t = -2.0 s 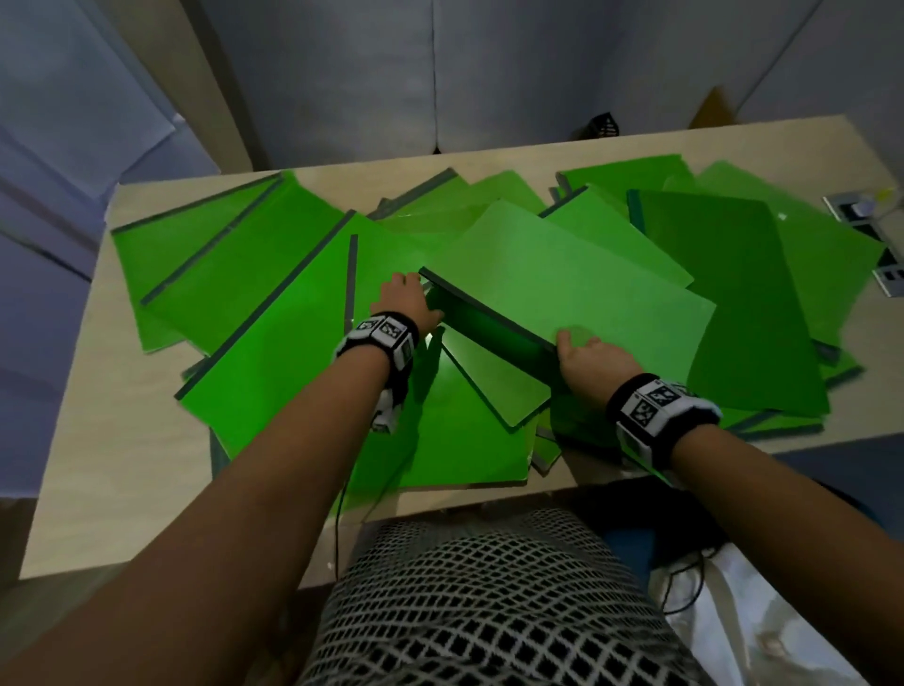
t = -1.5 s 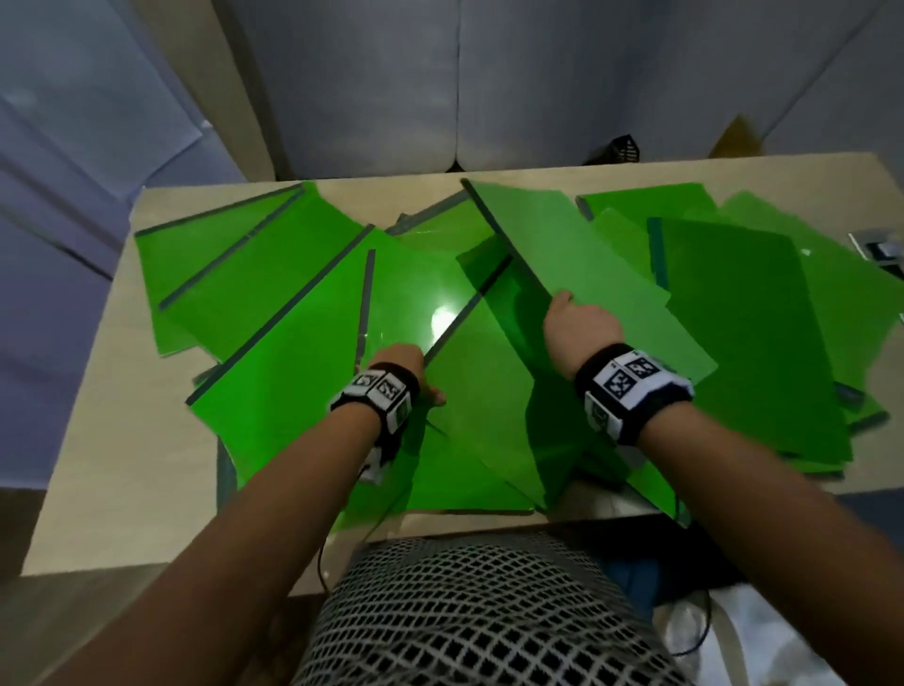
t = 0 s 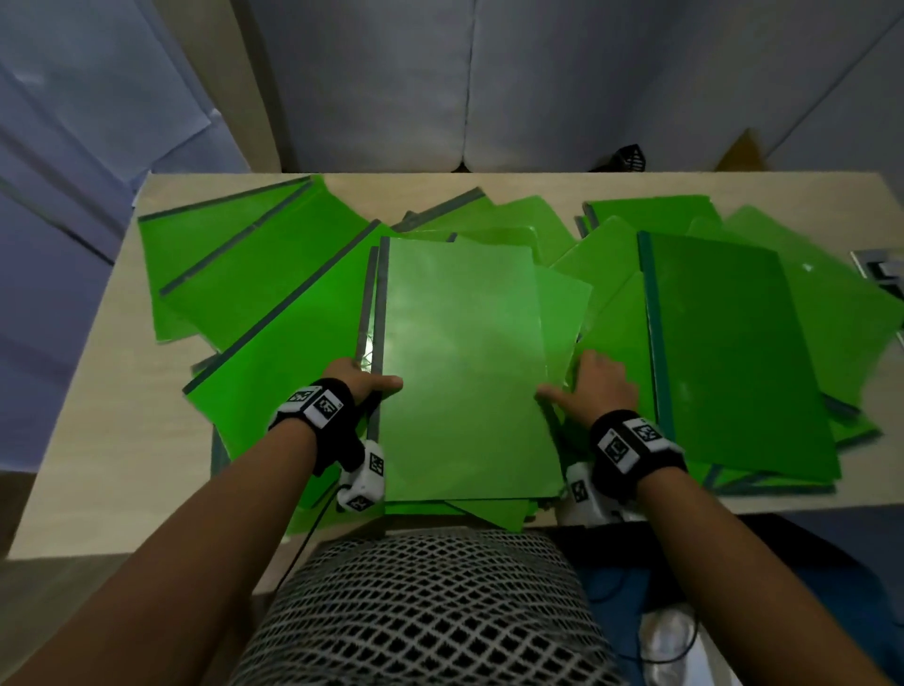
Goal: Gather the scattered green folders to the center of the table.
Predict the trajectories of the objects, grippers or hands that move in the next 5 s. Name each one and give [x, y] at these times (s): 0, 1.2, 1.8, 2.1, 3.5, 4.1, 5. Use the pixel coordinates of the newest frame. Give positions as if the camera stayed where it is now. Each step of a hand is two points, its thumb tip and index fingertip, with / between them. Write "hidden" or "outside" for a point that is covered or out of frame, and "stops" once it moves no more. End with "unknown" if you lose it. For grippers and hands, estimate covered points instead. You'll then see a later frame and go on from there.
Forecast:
pale green folder with grey spine: [463, 368] [375, 359] [366, 357] [341, 261] [582, 271] [594, 285] hidden
dark green folder with teal spine: [734, 354] [531, 371] [502, 354] [397, 380] [501, 309] [523, 322] [504, 341]
green folders with chipped corner: hidden [659, 372] [659, 372] [659, 372] [798, 307] [856, 316] [770, 275]
left hand: [400, 378]/[353, 368] [313, 357]/[282, 328] [307, 355]/[297, 329] [353, 342]/[327, 341] [435, 330]/[412, 316] [464, 334]/[425, 318] [471, 347]/[433, 337]
right hand: [537, 392]/[583, 367] [547, 349]/[601, 348] [578, 363]/[593, 359] [463, 407]/[495, 384] [823, 327]/[827, 337] [750, 364]/[753, 380] [572, 333]/[554, 334]

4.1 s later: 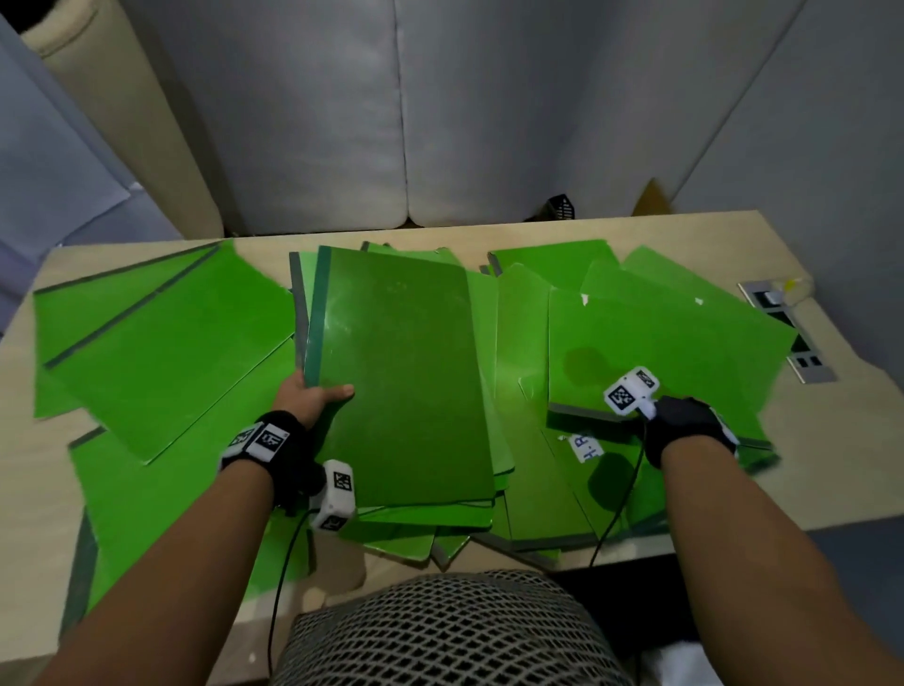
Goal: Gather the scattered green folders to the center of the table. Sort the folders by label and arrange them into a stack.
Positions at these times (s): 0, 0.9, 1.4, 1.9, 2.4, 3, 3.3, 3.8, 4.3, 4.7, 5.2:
dark green folder with teal spine: [401, 375] [385, 397] [388, 400] [355, 396] [401, 286] [398, 288] stops
green folders with chipped corner: [650, 356] [479, 333] [479, 334] [458, 351] [426, 397] [421, 419] [424, 419] [422, 415] [427, 426] [419, 428] [421, 445]
green folders with red TASK lettering: [734, 318] [734, 318] [734, 318] [734, 318] [734, 318] [734, 318] [676, 349] [681, 344] [682, 348] [628, 362] [625, 384]
left hand: [353, 389]/[319, 375] [362, 403]/[330, 394] [358, 399]/[322, 392] [354, 371]/[336, 379] [369, 411]/[332, 385] [371, 424]/[321, 392] [366, 425]/[320, 393] [368, 424]/[320, 396] [366, 424]/[310, 401] [364, 425]/[316, 402] [364, 427]/[319, 405]
right hand: [633, 400]/[643, 415] [460, 381]/[442, 384] [537, 347]/[610, 315] [531, 359]/[558, 331] [495, 438]/[518, 415] [580, 376]/[625, 349] [580, 371]/[624, 346] [580, 352]/[581, 348] [585, 351]/[587, 354] [538, 399]/[527, 392] [525, 449]/[576, 412]

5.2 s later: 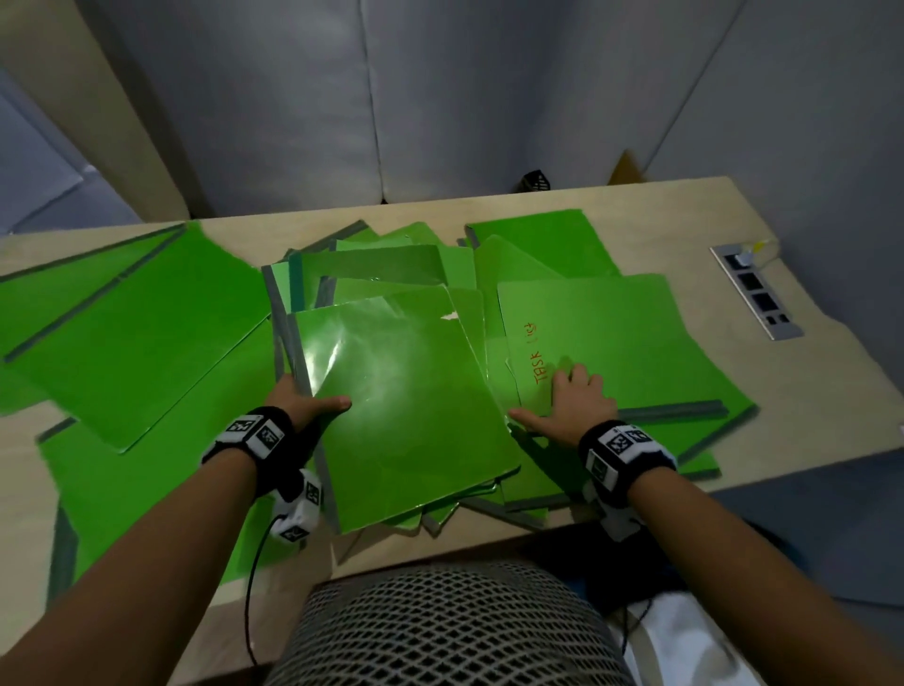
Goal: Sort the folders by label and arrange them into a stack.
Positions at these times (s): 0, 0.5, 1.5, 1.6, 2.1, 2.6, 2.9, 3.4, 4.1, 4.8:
dark green folder with teal spine: [370, 265] [371, 266] [371, 265] [368, 265] [368, 266] [369, 266] [352, 267] [354, 267] [367, 264] [344, 237]
green folders with chipped corner: [405, 405] [407, 405] [406, 404] [407, 405] [406, 406] [406, 407] [380, 435] [393, 446] hidden hidden
green folders with red TASK lettering: [605, 347] [612, 346] [604, 335] [604, 346] [645, 353] [592, 316] [514, 349] [476, 344] [410, 392] [379, 372]
plain green folders with grey spines: [534, 460] [534, 460] [534, 460] [534, 460] [534, 460] [534, 460] [534, 460] [534, 460] [534, 460] [555, 339]
left hand: [349, 403]/[301, 385] [351, 403]/[300, 384] [351, 404]/[303, 388] [351, 405]/[305, 391] [354, 405]/[306, 393] [354, 406]/[307, 392] [352, 406]/[303, 391] [353, 405]/[303, 387] [358, 382]/[318, 379] [327, 392]/[305, 383]
right hand: [510, 415]/[559, 378] [538, 434]/[567, 376] [538, 399]/[585, 369] [562, 395]/[639, 390] [633, 466]/[614, 418] [550, 351]/[547, 360] [442, 379]/[434, 394] [503, 332]/[533, 275] [455, 372]/[509, 343] [513, 370]/[533, 322]

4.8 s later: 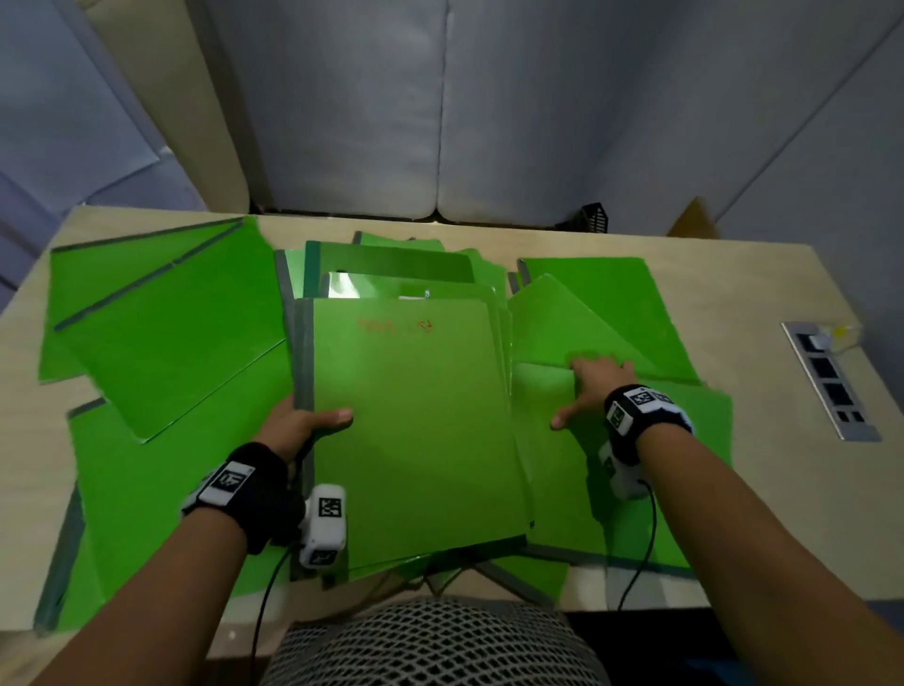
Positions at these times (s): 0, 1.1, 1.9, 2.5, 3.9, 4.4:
dark green folder with teal spine: [395, 262] [363, 267] [351, 268] [359, 268] [357, 270] [374, 258]
green folders with red TASK lettering: [410, 424] [393, 414] [314, 368] hidden hidden hidden
plain green folders with grey spines: [607, 424] [622, 345] [422, 393] [398, 383] [340, 392] hidden
vivid green folders with grey spines: [614, 308] [614, 308] [614, 308] [607, 334] [449, 378] [389, 396]
left hand: [351, 419]/[331, 403] [339, 409]/[304, 404] [342, 388]/[330, 403] [341, 401]/[307, 399] [348, 377]/[306, 386] [352, 422]/[327, 387]
right hand: [547, 426]/[575, 375] [602, 250]/[658, 248] [491, 371]/[521, 350] [531, 378]/[585, 362] [497, 399]/[550, 368] [473, 364]/[506, 383]

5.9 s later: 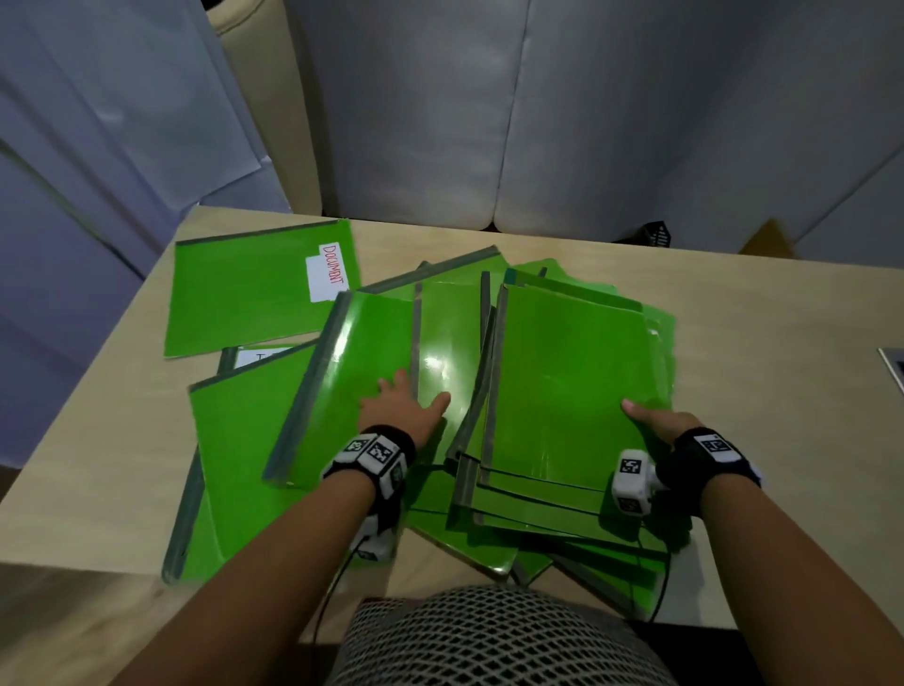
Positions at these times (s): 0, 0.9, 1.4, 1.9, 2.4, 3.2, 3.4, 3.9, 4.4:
dark green folder with teal spine: [576, 289] [570, 289] [569, 289] [577, 288] [586, 288] [581, 289] [582, 290] [584, 288] [606, 289]
vivid green folders with grey spines: [572, 389] [571, 388] [563, 390] [609, 391] hidden hidden hidden hidden hidden
green folders with grey spines: [374, 382] [405, 390] [409, 370] [517, 267] [563, 440] [570, 437] stops
green folders with H.R. label: [247, 446] [247, 446] [247, 446] [247, 446] [247, 446] [395, 454] [407, 461] [408, 464] [429, 306]
left hand: [447, 397]/[400, 374] [358, 402]/[321, 388] [369, 351]/[343, 332] [456, 235]/[437, 202] [472, 387]/[452, 373] [405, 409]/[353, 365] [424, 416]/[368, 375] [416, 387]/[392, 370] [406, 213]/[393, 192]

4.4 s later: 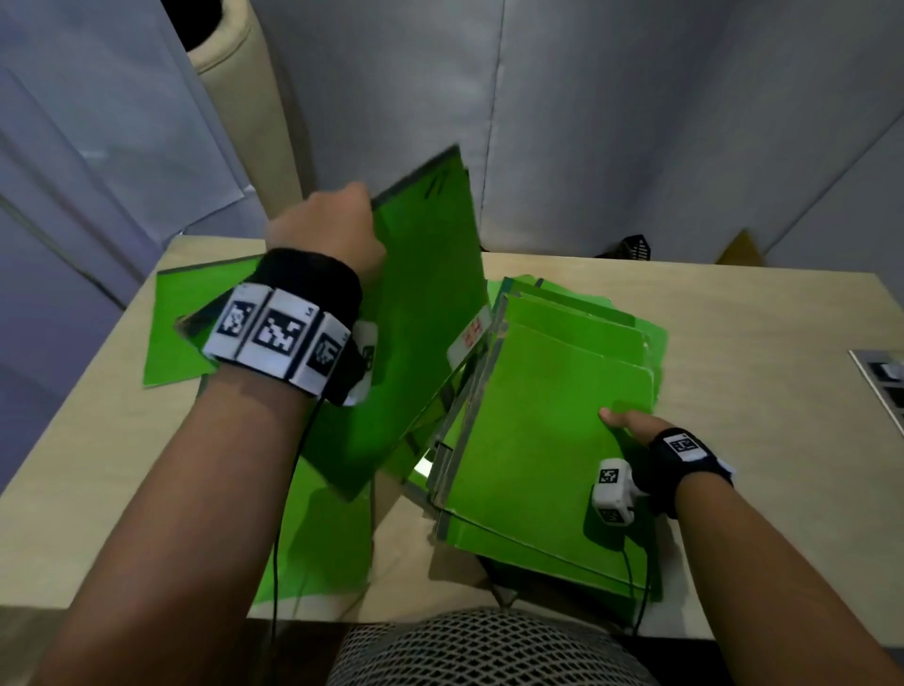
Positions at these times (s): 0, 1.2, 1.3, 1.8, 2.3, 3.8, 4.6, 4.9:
green folders with H.R. label: [395, 325] [557, 439] [551, 434] [553, 435] [562, 441] [564, 444] [570, 456] [561, 509]
lime green folders with grey spines: hidden [404, 343] [403, 343] [397, 349] [404, 342] [426, 357] [475, 302] [583, 305]
left hand: [369, 236]/[357, 217] [445, 404]/[438, 381] [440, 412]/[432, 393] [430, 399]/[406, 411] [434, 390]/[401, 400] [374, 340]/[361, 334] [410, 266]/[409, 252] [490, 278]/[469, 256]
right hand: [592, 417]/[624, 439] [601, 409]/[630, 427] [603, 401]/[631, 418] [598, 401]/[629, 416] [610, 411]/[641, 431] [605, 419]/[630, 444] [614, 416]/[642, 445] [648, 392]/[642, 420]

